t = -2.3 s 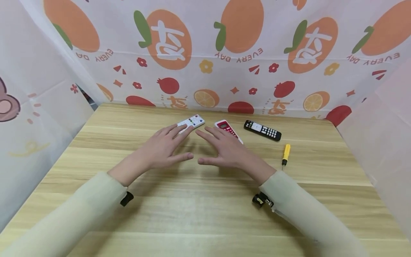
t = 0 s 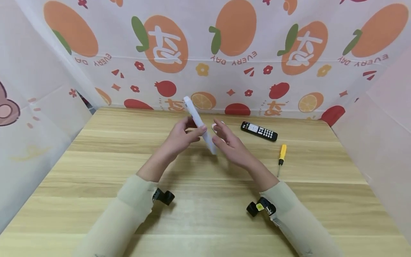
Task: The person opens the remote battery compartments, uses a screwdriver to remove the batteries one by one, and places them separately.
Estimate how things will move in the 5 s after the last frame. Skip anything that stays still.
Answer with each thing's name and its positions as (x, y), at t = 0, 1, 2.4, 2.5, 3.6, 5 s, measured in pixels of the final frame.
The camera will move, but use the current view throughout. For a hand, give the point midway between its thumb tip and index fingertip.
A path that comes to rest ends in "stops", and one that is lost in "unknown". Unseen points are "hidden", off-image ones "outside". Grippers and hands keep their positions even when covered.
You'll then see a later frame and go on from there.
long white remote control: (200, 126) (212, 146) (208, 154) (208, 156) (208, 165) (208, 169)
yellow-handled screwdriver: (282, 158) (282, 158) (282, 158) (282, 158) hidden (243, 140)
narrow white battery cover: hidden hidden (242, 146) (250, 154) (250, 161) (250, 161)
left hand: (192, 125) (204, 148) (198, 157) (198, 159) (198, 167) (196, 171)
right hand: (201, 127) (211, 143) (227, 148) (236, 155) (245, 156) (229, 131)

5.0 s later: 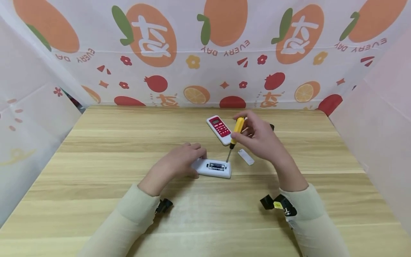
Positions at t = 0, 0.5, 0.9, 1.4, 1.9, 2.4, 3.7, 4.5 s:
yellow-handled screwdriver: (235, 136) (220, 146) (214, 157) (223, 161) (214, 167) (235, 140) (218, 155) (218, 155)
right hand: (222, 127) (204, 143) (201, 162) (208, 167) (203, 171) (217, 144) (203, 160) (203, 162)

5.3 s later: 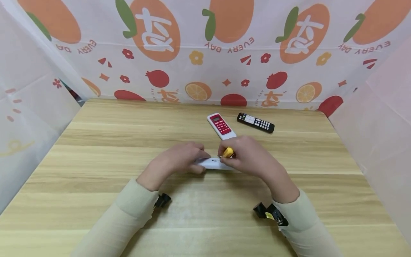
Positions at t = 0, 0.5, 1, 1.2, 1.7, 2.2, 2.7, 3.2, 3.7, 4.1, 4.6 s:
long white remote control: (205, 163) (208, 164) (206, 167) (206, 166) (206, 167) (206, 167) (206, 167) (194, 164) (166, 136) (164, 129) (163, 128)
yellow-handled screwdriver: (227, 154) (234, 150) (252, 140) (261, 143) (267, 150) hidden hidden hidden (265, 146) (267, 150) (267, 149)
left hand: (195, 167) (196, 167) (195, 169) (194, 168) (195, 168) (195, 168) (195, 168) (182, 164) (157, 135) (157, 130) (202, 124)
right hand: (210, 160) (217, 153) (236, 137) (247, 140) (252, 147) (234, 146) (230, 150) (232, 148) (242, 142) (248, 141) (249, 146)

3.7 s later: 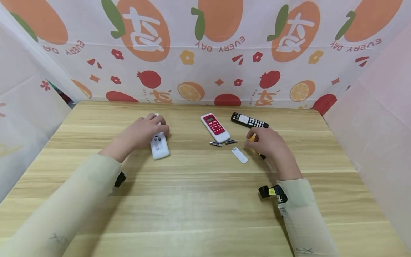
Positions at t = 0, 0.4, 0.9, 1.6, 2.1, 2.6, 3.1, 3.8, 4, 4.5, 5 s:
long white remote control: (158, 137) (156, 131) stops
red and white remote control: (215, 128) (215, 128) (215, 128) (217, 129) (219, 126) (221, 134) (218, 141) (210, 143) (207, 143) (202, 159) (204, 163)
square white battery cover: hidden hidden hidden hidden hidden hidden (233, 139) (226, 142) (231, 142) (247, 141) (246, 148)
left hand: (149, 136) (149, 131) (195, 125) (205, 127) (207, 123) (211, 124) (212, 142) (205, 143) (202, 143) (200, 159) (198, 167)
right hand: (236, 142) (241, 141) (242, 146) (242, 146) (240, 140) (225, 123) (217, 138) (211, 140) (212, 139) (231, 142) (235, 152)

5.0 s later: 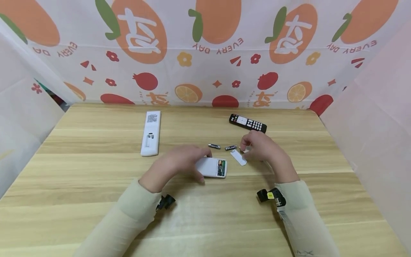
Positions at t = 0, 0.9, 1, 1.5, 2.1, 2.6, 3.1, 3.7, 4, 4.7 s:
yellow-handled screwdriver: hidden (255, 144) (250, 137) (220, 137) (215, 144) (221, 147) (210, 152) (216, 148) (208, 158) (204, 168)
green and black battery: (223, 168) (218, 166) (217, 165) (216, 160) (216, 160) (216, 159) (216, 159) (216, 160) hidden hidden
right hand: (234, 154) (240, 139) (233, 131) (207, 129) (200, 142) (206, 146) (195, 155) (201, 150) (195, 161) (193, 167)

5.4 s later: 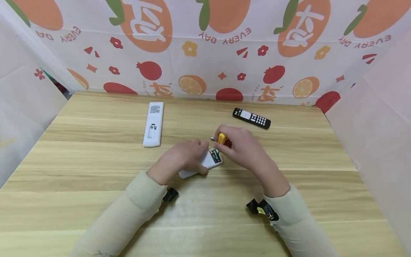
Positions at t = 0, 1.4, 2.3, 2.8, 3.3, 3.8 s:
yellow-handled screwdriver: (220, 143) (220, 137) (212, 147) (216, 145) (220, 144) (227, 136)
green and black battery: (217, 155) (217, 153) hidden hidden hidden (227, 150)
right hand: (205, 143) (203, 138) (198, 149) (191, 157) (204, 146) (210, 137)

